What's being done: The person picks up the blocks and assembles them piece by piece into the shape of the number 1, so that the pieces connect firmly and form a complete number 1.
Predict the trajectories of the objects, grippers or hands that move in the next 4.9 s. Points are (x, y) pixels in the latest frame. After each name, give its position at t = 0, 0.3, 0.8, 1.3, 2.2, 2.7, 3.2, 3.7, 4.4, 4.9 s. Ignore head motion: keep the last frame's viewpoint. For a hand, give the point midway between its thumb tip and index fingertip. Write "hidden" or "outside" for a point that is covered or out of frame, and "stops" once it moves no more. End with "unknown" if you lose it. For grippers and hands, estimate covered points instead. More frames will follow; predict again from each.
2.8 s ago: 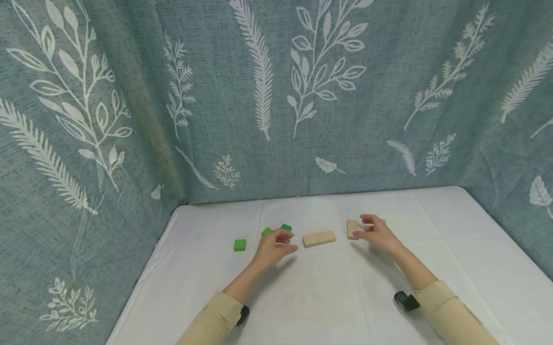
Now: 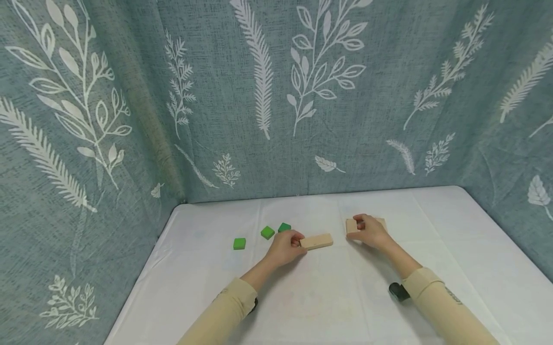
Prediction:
long wooden block: (316, 241) (314, 245) (316, 254) (318, 270) (323, 298) (323, 303) stops
left hand: (293, 242) (292, 245) (291, 255) (292, 269) (296, 294) (297, 301) stops

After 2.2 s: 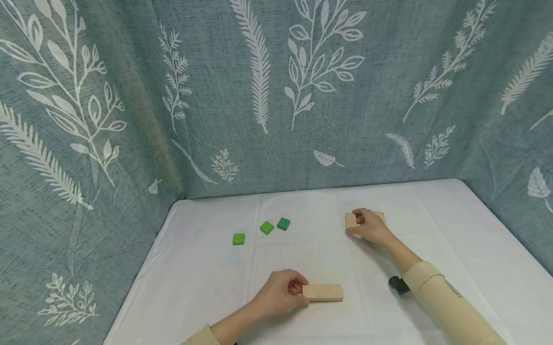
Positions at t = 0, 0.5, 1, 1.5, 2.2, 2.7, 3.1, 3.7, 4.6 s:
short wooden block: (351, 222) (351, 222) (351, 222) (351, 221) (350, 222) (351, 222) (350, 223) (349, 226) (336, 247)
right hand: (337, 219) (337, 219) (337, 220) (337, 219) (340, 221) (340, 222) (339, 222) (338, 226) (326, 244)

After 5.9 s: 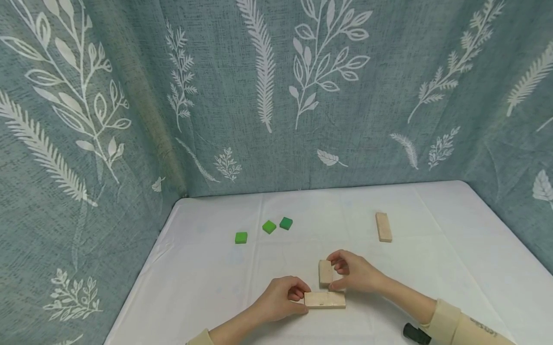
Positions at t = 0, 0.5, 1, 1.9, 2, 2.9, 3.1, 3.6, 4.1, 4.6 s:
right hand: (316, 269) (314, 273) (312, 274) (313, 273) (313, 273) (314, 269) (315, 268) (320, 264) (328, 256) (338, 245)

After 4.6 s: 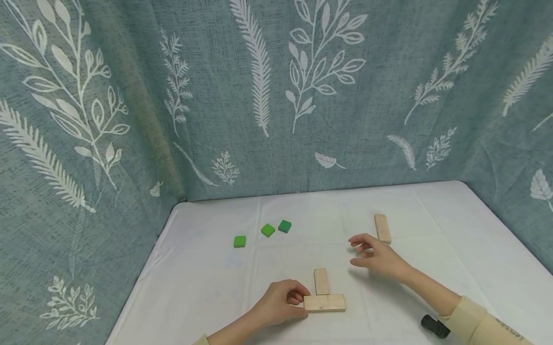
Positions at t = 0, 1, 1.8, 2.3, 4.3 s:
right hand: (337, 247) (359, 221) (368, 218) (368, 221) (365, 224)

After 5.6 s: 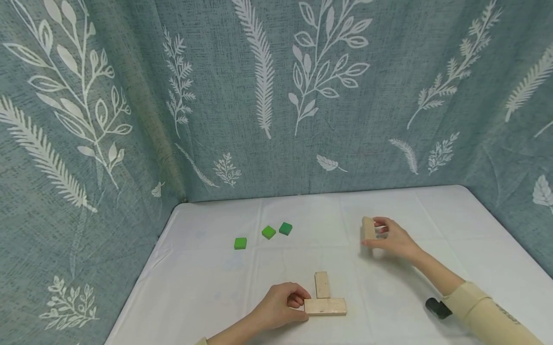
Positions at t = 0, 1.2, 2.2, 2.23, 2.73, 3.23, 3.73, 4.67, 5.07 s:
long wooden block: (369, 232) (336, 246) (321, 254) stops
right hand: (355, 228) (322, 242) (308, 248) (307, 248) (306, 251) (305, 252) (306, 249) (309, 249) (310, 243)

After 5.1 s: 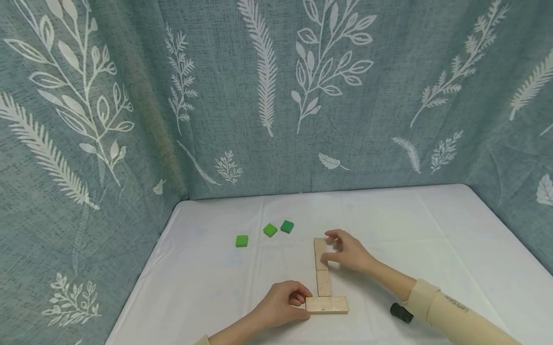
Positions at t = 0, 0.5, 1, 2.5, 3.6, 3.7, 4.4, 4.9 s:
dark green square block: (287, 226) (287, 226) (287, 226) (288, 227) (289, 226) (290, 225) (300, 224) (306, 225)
right hand: (311, 242) (306, 235) (296, 230) (278, 224) (278, 224) (278, 224) (287, 222) (294, 223)

